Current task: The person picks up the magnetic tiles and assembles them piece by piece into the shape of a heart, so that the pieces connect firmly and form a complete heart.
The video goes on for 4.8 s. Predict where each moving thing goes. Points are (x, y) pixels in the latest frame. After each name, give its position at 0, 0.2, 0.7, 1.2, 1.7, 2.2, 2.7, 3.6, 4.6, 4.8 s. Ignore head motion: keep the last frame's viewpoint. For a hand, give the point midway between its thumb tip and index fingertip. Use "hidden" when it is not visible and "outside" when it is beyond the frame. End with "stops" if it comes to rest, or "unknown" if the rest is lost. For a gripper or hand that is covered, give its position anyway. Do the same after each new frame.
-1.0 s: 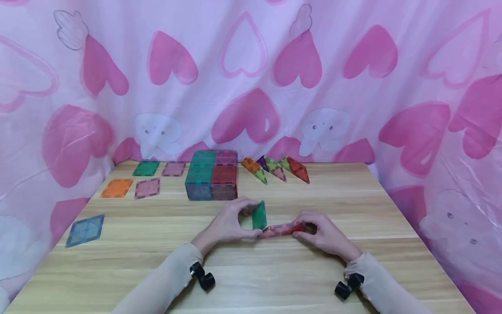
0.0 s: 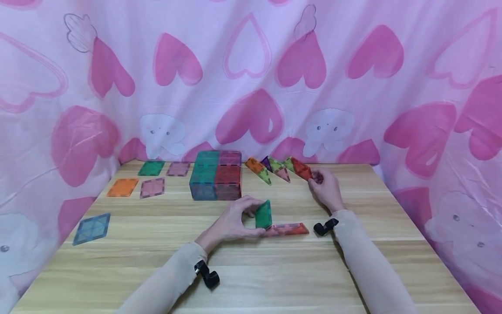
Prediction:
lime and red trapezoid magnetic piece: (299, 168) (303, 169) (321, 182) (297, 194) (283, 203) (283, 201) (293, 199) stops
blue square magnetic tile: (92, 229) (92, 229) (92, 229) (92, 229) (92, 229) (92, 229) (92, 229) (97, 221) (169, 220) (199, 224)
left hand: (267, 219) (266, 219) (266, 219) (266, 219) (267, 218) (266, 215) (245, 216) (108, 218) (168, 220) (197, 225)
right hand: (312, 176) (317, 177) (339, 191) (317, 198) (301, 205) (300, 204) (309, 207) (306, 211) (302, 215) (302, 215)

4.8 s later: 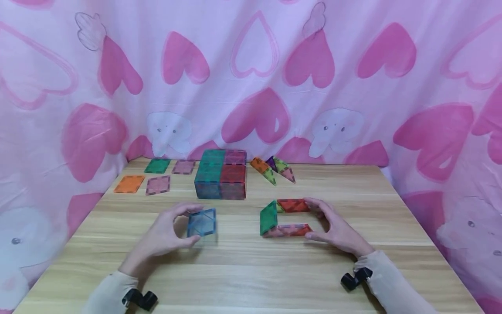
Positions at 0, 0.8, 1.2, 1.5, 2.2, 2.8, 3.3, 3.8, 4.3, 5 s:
blue square magnetic tile: (202, 223) (288, 210) stops
pink square magnetic tile: (158, 185) (158, 185) (158, 185) (158, 185) (158, 185) (159, 184) (171, 193) (170, 185) (203, 181) (312, 205)
left hand: (200, 224) (289, 210) (292, 210) (291, 210) (209, 194) (160, 192) (167, 199) (161, 186) (191, 181) (308, 201)

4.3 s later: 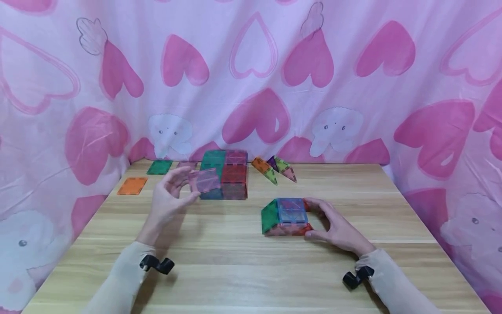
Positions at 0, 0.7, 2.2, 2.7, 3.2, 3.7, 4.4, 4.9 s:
green square magnetic tile: (270, 216) hidden (267, 216) (267, 214) (267, 216) (262, 215) (218, 209) (199, 198)
lime and red trapezoid magnetic piece: (305, 205) hidden hidden hidden (290, 204) (286, 212) (239, 203) (219, 191)
blue square magnetic tile: (292, 210) (292, 210) (289, 210) (289, 212) (289, 224) (282, 232) (238, 222) (217, 210)
pink square magnetic tile: (205, 181) (313, 204) (307, 214) (309, 214) (311, 217) (307, 223) (260, 213) (238, 200)
left hand: (193, 182) (309, 200) (271, 217) (272, 217) (274, 217) (270, 217) (225, 209) (201, 199)

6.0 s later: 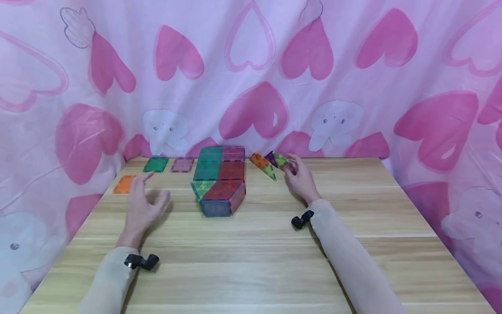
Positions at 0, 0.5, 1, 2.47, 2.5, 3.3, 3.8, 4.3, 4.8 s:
orange square magnetic tile: (125, 184) (131, 185) (141, 194) (266, 211) (268, 213) (269, 222) stops
purple, lime and pink trapezoid magnetic piece: (280, 161) (291, 165) (309, 188) (294, 228) (294, 229) (292, 235) stops
left hand: (160, 183) (137, 192) (140, 194) (269, 213) (271, 215) (272, 225) stops
right hand: (287, 163) (301, 169) (319, 190) (308, 230) (307, 231) (313, 213) (303, 179) (282, 169) (266, 169)

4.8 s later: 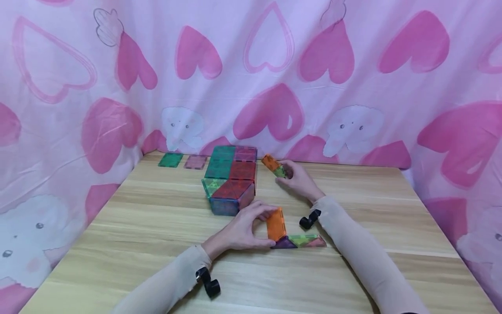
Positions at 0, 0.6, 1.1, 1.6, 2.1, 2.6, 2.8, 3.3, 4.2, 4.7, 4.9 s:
orange and lime trapezoid magnetic piece: (275, 167) (283, 175) (293, 203) (295, 214) (294, 216) (300, 223) stops
green square magnetic tile: (170, 160) (170, 160) (170, 160) (170, 160) (170, 160) (170, 160) (170, 160) (170, 160) (170, 160) (168, 161) (164, 170)
left hand: (279, 228) (279, 228) (278, 228) (278, 229) (279, 228) (264, 190) (218, 154) (156, 144) (172, 172) (174, 172) (169, 173)
right hand: (277, 172) (294, 178) (308, 204) (313, 218) (312, 216) stops

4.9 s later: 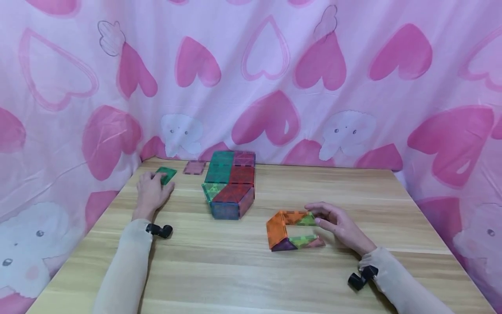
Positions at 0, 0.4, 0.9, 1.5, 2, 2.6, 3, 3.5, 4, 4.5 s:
green square magnetic tile: (165, 175) (162, 181) (163, 158) (252, 178) (296, 219) (298, 225) stops
pink square magnetic tile: (195, 167) (195, 167) (195, 167) (195, 167) (195, 167) (195, 167) (195, 167) (195, 167) (195, 167) (187, 176)
left hand: (169, 179) (162, 184) (162, 157) (255, 180) (303, 221) (301, 210) (256, 163) (192, 155) (197, 172) (187, 183)
right hand: (313, 215) (319, 217) (316, 224) (317, 223) (315, 227) stops

